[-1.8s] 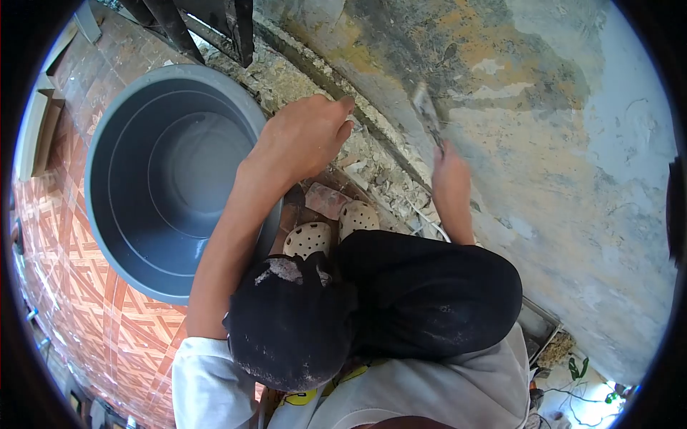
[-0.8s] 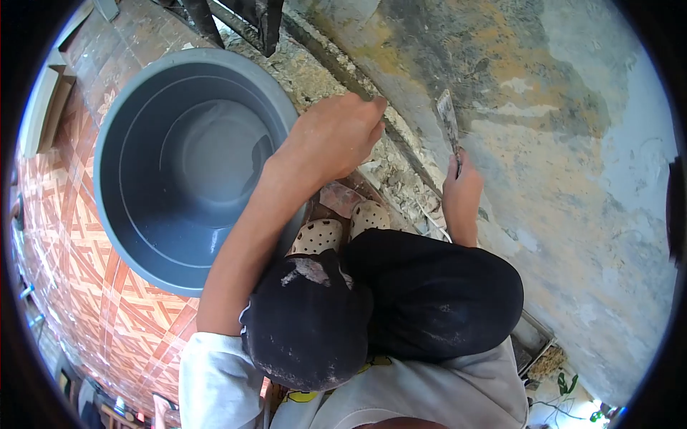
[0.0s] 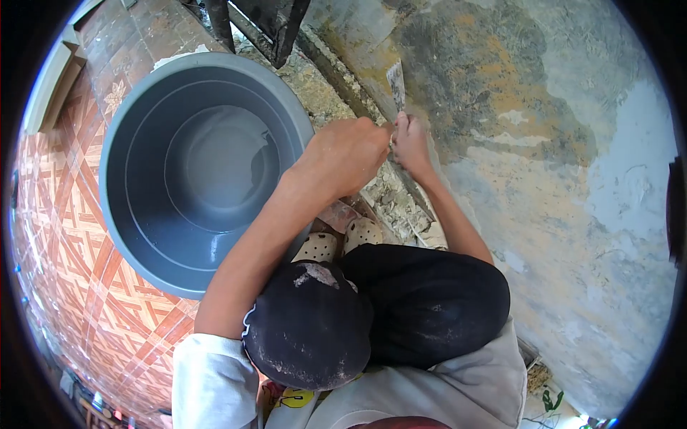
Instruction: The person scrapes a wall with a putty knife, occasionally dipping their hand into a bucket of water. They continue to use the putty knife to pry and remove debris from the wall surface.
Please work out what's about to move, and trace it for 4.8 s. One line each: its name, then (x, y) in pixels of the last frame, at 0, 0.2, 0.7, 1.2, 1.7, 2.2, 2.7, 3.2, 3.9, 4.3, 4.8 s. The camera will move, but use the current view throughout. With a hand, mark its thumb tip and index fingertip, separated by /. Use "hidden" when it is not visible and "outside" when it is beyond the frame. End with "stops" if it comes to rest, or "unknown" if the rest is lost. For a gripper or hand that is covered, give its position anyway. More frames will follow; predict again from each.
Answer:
metal putty knife with black handle: (399, 99) (390, 96) (391, 101) (388, 100) (389, 99) (385, 88) (377, 84) (406, 119) (395, 112) (391, 96) (394, 105)
right hand: (400, 116)/(398, 125) (389, 112)/(389, 121) (388, 113)/(381, 127) (384, 106)/(381, 119) (384, 109)/(381, 123) (386, 109)/(383, 125) (380, 99)/(378, 113) (405, 129)/(397, 143) (385, 117)/(382, 132) (389, 104)/(386, 118) (397, 111)/(386, 131)

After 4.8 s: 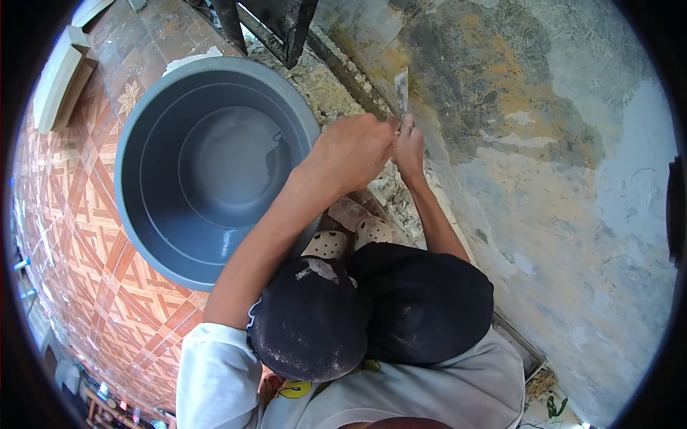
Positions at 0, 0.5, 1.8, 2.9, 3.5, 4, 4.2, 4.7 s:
metal putty knife with black handle: (404, 105) (394, 95) (386, 86) (385, 84) (391, 80) (392, 82) (394, 80) (411, 108)
left hand: (388, 145)/(384, 131) (389, 142)/(383, 133) (390, 145)/(385, 131) (373, 185)/(360, 178) (376, 184)/(362, 172) (377, 182)/(361, 171) (379, 181)/(363, 170) (374, 177)/(361, 167)
right hand: (407, 111)/(396, 131) (398, 102)/(389, 120) (392, 91)/(384, 112) (384, 91)/(377, 112) (397, 93)/(386, 114) (396, 94)/(385, 114) (397, 91)/(385, 110) (410, 120)/(399, 133)

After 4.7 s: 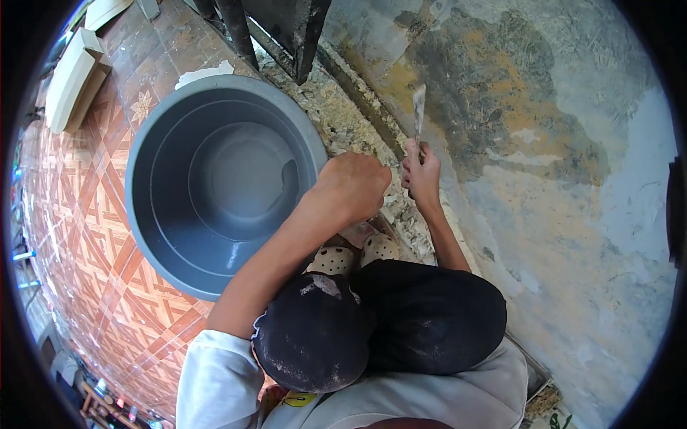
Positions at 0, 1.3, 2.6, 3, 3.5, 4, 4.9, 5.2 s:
metal putty knife with black handle: (418, 127) (415, 99) (424, 115) (420, 110) (406, 102) (404, 103) (414, 111) (406, 111)
right hand: (416, 139)/(406, 152) (401, 113)/(400, 124) (424, 135)/(433, 126) (418, 130)/(424, 134) (402, 121)/(404, 132) (401, 122)/(403, 135) (406, 120)/(410, 137) (401, 120)/(403, 138)

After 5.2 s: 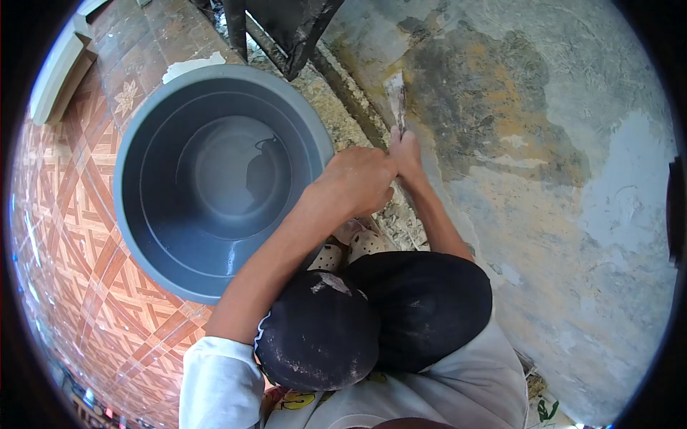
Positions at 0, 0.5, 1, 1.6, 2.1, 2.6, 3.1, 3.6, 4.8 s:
metal putty knife with black handle: (399, 112) (397, 108) (397, 105) (402, 105) (376, 145) (383, 186) (411, 113) (417, 114) (431, 130)
right hand: (394, 120)/(394, 138) (393, 120)/(394, 138) (394, 122)/(392, 143) (394, 114)/(396, 130) (384, 168)/(384, 182) (380, 196)/(385, 194) (414, 139)/(420, 134) (417, 138)/(423, 136) (451, 155)/(454, 138)

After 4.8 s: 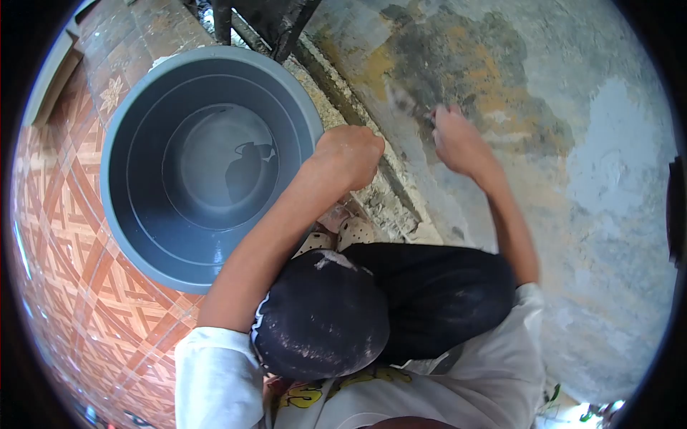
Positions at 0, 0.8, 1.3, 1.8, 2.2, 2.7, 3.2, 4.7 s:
metal putty knife with black handle: (415, 109) (408, 60) (380, 58) (422, 71) (432, 80) (413, 80) (385, 73) (371, 72)
left hand: (368, 165)/(361, 156) (373, 167)/(362, 155) (375, 170)/(360, 158) (389, 155)/(374, 151) (385, 147)/(372, 144) (380, 150)/(362, 151) (369, 154)/(362, 155) (366, 163)/(363, 162)
right hand: (437, 132)/(438, 117) (432, 14)/(432, 18) (359, 25)/(369, 51) (410, 21)/(416, 52) (424, 37)/(417, 60) (448, 60)/(440, 82) (395, 72)/(390, 76) (373, 72)/(374, 79)

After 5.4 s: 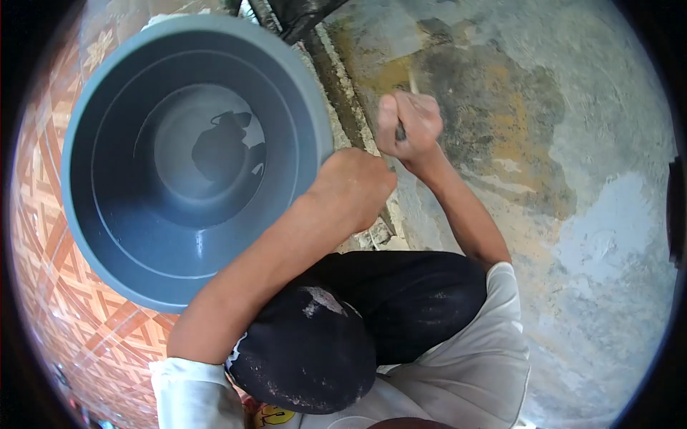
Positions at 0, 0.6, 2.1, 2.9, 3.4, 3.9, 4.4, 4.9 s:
metal putty knife with black handle: (412, 90) (433, 98) (447, 97) (443, 95) (453, 95) (445, 94) (437, 92) (507, 125)
left hand: (374, 199)/(361, 192) (380, 200)/(359, 189) (384, 198)/(361, 189) (387, 198)/(364, 189) (387, 200)/(363, 191) (390, 199)/(366, 190) (425, 168)/(412, 173) (227, 146)/(216, 162)
right hand: (380, 98)/(384, 111) (375, 86)/(380, 95) (388, 76)/(392, 94) (382, 77)/(389, 98) (403, 68)/(402, 86) (388, 67)/(396, 90) (434, 66)/(422, 74) (555, 93)/(532, 111)

